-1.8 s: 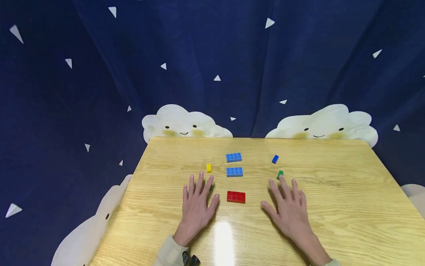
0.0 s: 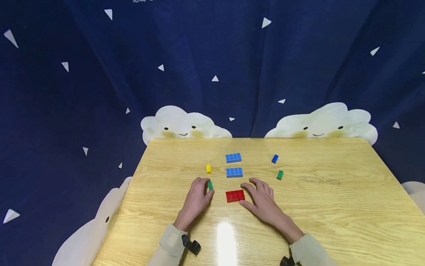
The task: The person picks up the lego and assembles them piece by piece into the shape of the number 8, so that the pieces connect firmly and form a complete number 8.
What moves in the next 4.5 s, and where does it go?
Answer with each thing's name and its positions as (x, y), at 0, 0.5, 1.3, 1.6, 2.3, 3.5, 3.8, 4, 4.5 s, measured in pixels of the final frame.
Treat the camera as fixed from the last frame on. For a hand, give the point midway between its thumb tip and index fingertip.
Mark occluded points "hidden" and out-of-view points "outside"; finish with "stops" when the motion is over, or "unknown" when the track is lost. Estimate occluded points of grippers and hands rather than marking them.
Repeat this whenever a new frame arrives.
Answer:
small green lego brick: (211, 185) (211, 186) (216, 186) (220, 187) (225, 189) stops
left hand: (214, 186) (215, 187) (221, 186) (224, 188) (230, 190) stops

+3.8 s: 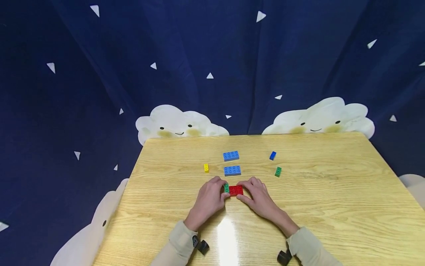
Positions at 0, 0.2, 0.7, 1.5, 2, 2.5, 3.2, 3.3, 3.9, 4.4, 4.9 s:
small green lego brick: (278, 171) (278, 171) (278, 171) (278, 171) (278, 171) (278, 171) (278, 172) (278, 172) (277, 172) (271, 173) (267, 175)
right hand: (238, 190) (238, 190) (238, 191) (242, 190) (265, 170) (277, 170) (278, 173) (278, 173) (278, 172) (271, 174) (268, 176)

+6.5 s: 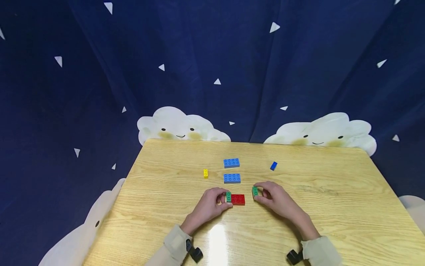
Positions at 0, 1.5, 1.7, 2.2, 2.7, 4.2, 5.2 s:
small green lego brick: (255, 191) (244, 196) stops
left hand: (233, 199) (233, 199) (234, 199) (234, 199) (233, 199) (230, 186) (228, 177)
right hand: (255, 192) (244, 197) stops

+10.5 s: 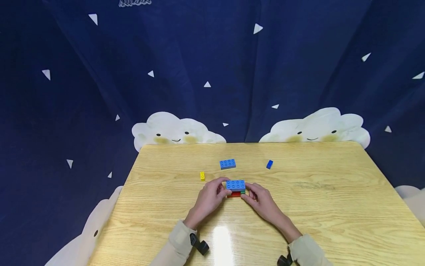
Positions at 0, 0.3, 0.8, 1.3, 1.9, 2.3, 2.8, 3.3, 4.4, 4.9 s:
left hand: (233, 186) (233, 186) (232, 186) (232, 187) (232, 187) (231, 187) (231, 186) (232, 186) (206, 172) (206, 175)

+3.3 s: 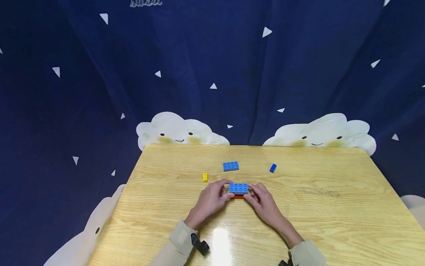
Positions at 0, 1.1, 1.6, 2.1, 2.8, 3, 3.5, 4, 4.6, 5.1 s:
small yellow lego brick: (205, 177) (205, 177) (205, 177) (205, 177) (209, 179) (212, 179) (217, 180) (221, 181) (228, 183) (231, 184)
left hand: (235, 189) (208, 174) (209, 176) (208, 177) (213, 179) (215, 180) (221, 180) (225, 181) (232, 183) (235, 185)

